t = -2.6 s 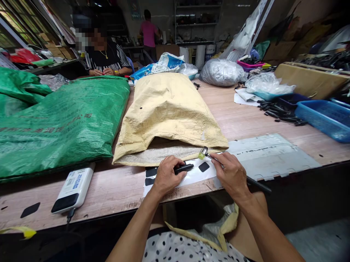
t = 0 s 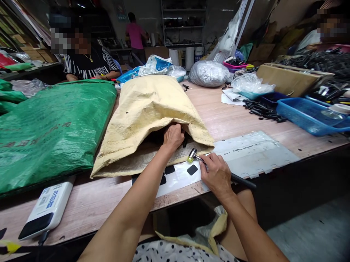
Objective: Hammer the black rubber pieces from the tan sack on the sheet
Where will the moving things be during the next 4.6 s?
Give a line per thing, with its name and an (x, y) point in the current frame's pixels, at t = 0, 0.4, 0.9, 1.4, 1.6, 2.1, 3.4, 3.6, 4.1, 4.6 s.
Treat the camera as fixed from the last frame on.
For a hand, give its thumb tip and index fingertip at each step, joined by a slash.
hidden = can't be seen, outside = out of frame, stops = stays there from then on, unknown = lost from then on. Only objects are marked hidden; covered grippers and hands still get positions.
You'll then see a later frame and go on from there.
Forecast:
small mallet with yellow tip and black handle: (199, 159) (198, 158) (198, 159) (197, 162) (196, 162) (196, 161) (187, 169) (186, 171) (200, 163) (199, 163)
black rubber piece: hidden hidden hidden hidden hidden (169, 159) (173, 173) stops
left hand: (182, 134)/(181, 130) (194, 125)/(196, 111) (200, 132)/(198, 124) (187, 145)/(187, 139) (183, 152)/(176, 141) (169, 163)/(170, 159) (176, 175)/(177, 170) (176, 175)/(177, 170) (172, 176)/(174, 171) (173, 177)/(174, 172)
right hand: (202, 162)/(200, 157) (202, 162)/(200, 157) (202, 162)/(200, 157) (201, 165)/(200, 161) (201, 165)/(200, 161) (200, 165)/(199, 161) (191, 174)/(185, 164) (192, 175)/(186, 165) (203, 165)/(201, 161) (202, 165)/(201, 161)

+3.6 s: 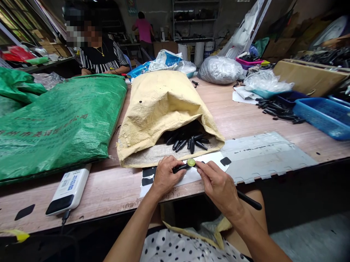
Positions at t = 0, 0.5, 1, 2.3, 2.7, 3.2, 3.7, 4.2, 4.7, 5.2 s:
small mallet with yellow tip and black handle: (196, 166) (209, 160) (209, 160) (209, 159) (209, 159) (209, 160) (209, 160) (193, 171) (203, 166) (213, 158)
black rubber piece: hidden hidden hidden hidden (171, 144) (189, 168) (188, 168) (181, 170) (187, 170) (186, 170)
left hand: (185, 169)/(186, 165) (181, 171)/(183, 166) (182, 171)/(183, 166) (177, 144)/(177, 144) (170, 147)/(169, 147) (185, 172)/(186, 168) (186, 173)/(186, 168) (185, 173)/(187, 170) (185, 174)/(186, 170) (183, 174)/(184, 169)
right hand: (203, 170)/(196, 161) (213, 162)/(211, 158) (212, 162)/(211, 158) (212, 162)/(211, 159) (212, 162)/(211, 159) (212, 163)/(211, 159) (212, 165)/(206, 158) (199, 176)/(191, 166) (207, 171)/(201, 161) (216, 160)/(214, 156)

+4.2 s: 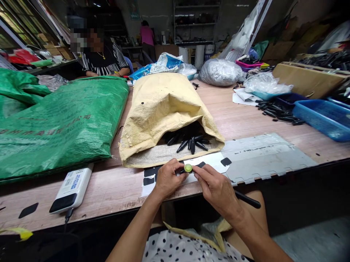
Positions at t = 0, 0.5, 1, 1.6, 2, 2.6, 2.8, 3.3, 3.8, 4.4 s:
small mallet with yellow tip and black handle: (194, 171) (204, 166) (214, 158) (214, 158) (213, 158) (214, 158) (214, 159) (214, 158) (216, 159) (196, 170)
black rubber piece: (182, 170) (188, 170) (187, 170) (216, 219) hidden hidden hidden hidden hidden hidden
black rubber piece: hidden hidden (193, 146) (193, 146) (193, 146) (193, 145) (192, 148) (190, 170) (188, 170) (183, 171)
left hand: (186, 173)/(188, 170) (186, 174)/(187, 170) (184, 174)/(185, 169) (212, 225)/(212, 219) (197, 226)/(199, 220) (195, 149)/(191, 148) (191, 153)/(189, 151) (186, 174)/(187, 170) stops
right hand: (200, 175)/(192, 165) (207, 171)/(202, 161) (217, 160)/(214, 156) (216, 161)/(215, 157) (217, 161)/(215, 157) (217, 161)/(215, 157) (217, 161)/(215, 157) (217, 161)/(215, 156) (216, 164)/(212, 155) (200, 174)/(193, 165)

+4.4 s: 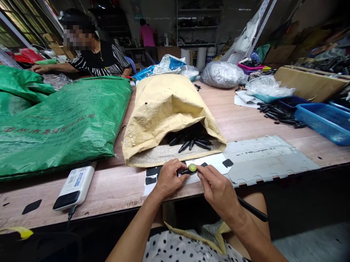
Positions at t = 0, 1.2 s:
small mallet with yellow tip and black handle: (198, 170) (215, 159)
black rubber piece: (185, 172) (193, 178)
left hand: (187, 174)/(187, 172) (190, 184)/(192, 181)
right hand: (201, 175)/(194, 166) (217, 161)/(214, 156)

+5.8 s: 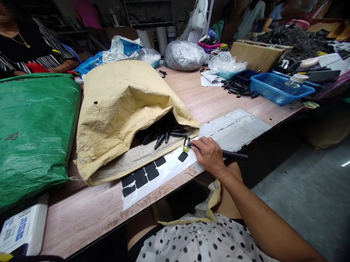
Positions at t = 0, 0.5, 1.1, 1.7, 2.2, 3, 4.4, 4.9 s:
small mallet with yellow tip and black handle: (192, 146) (192, 146) (192, 146) (184, 155) (178, 160) (192, 146) stops
black rubber piece: hidden hidden (163, 157) (167, 166) (167, 166) (168, 165) hidden hidden
right hand: (194, 147)/(191, 143) (194, 147)/(191, 143) (194, 148)/(191, 144) (186, 158)/(179, 153) (181, 164)/(174, 159) (194, 146)/(190, 143) stops

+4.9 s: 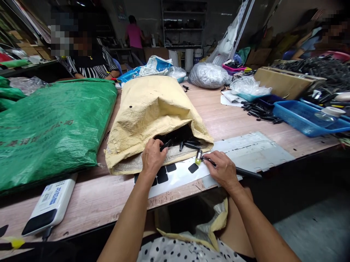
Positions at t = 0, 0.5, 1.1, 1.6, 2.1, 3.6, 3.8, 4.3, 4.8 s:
small mallet with yellow tip and black handle: (204, 158) (204, 159) (195, 167) (191, 168) (204, 160) stops
black rubber piece: (165, 145) (180, 171) (179, 172) (178, 171) (180, 171) hidden hidden hidden hidden
black rubber piece: hidden hidden hidden hidden hidden hidden hidden (162, 143) (179, 169)
left hand: (165, 148)/(163, 146) (180, 174)/(180, 168) (179, 175)/(180, 171) (179, 175)/(181, 170) (177, 176)/(180, 171) (190, 224)/(193, 213) (200, 212)/(201, 211) (162, 145)/(160, 144) (178, 173)/(179, 167)
right hand: (207, 160)/(204, 156) (207, 161)/(204, 157) (199, 169)/(191, 162) (194, 172)/(186, 165) (207, 163)/(202, 157) (208, 161)/(205, 157) stops

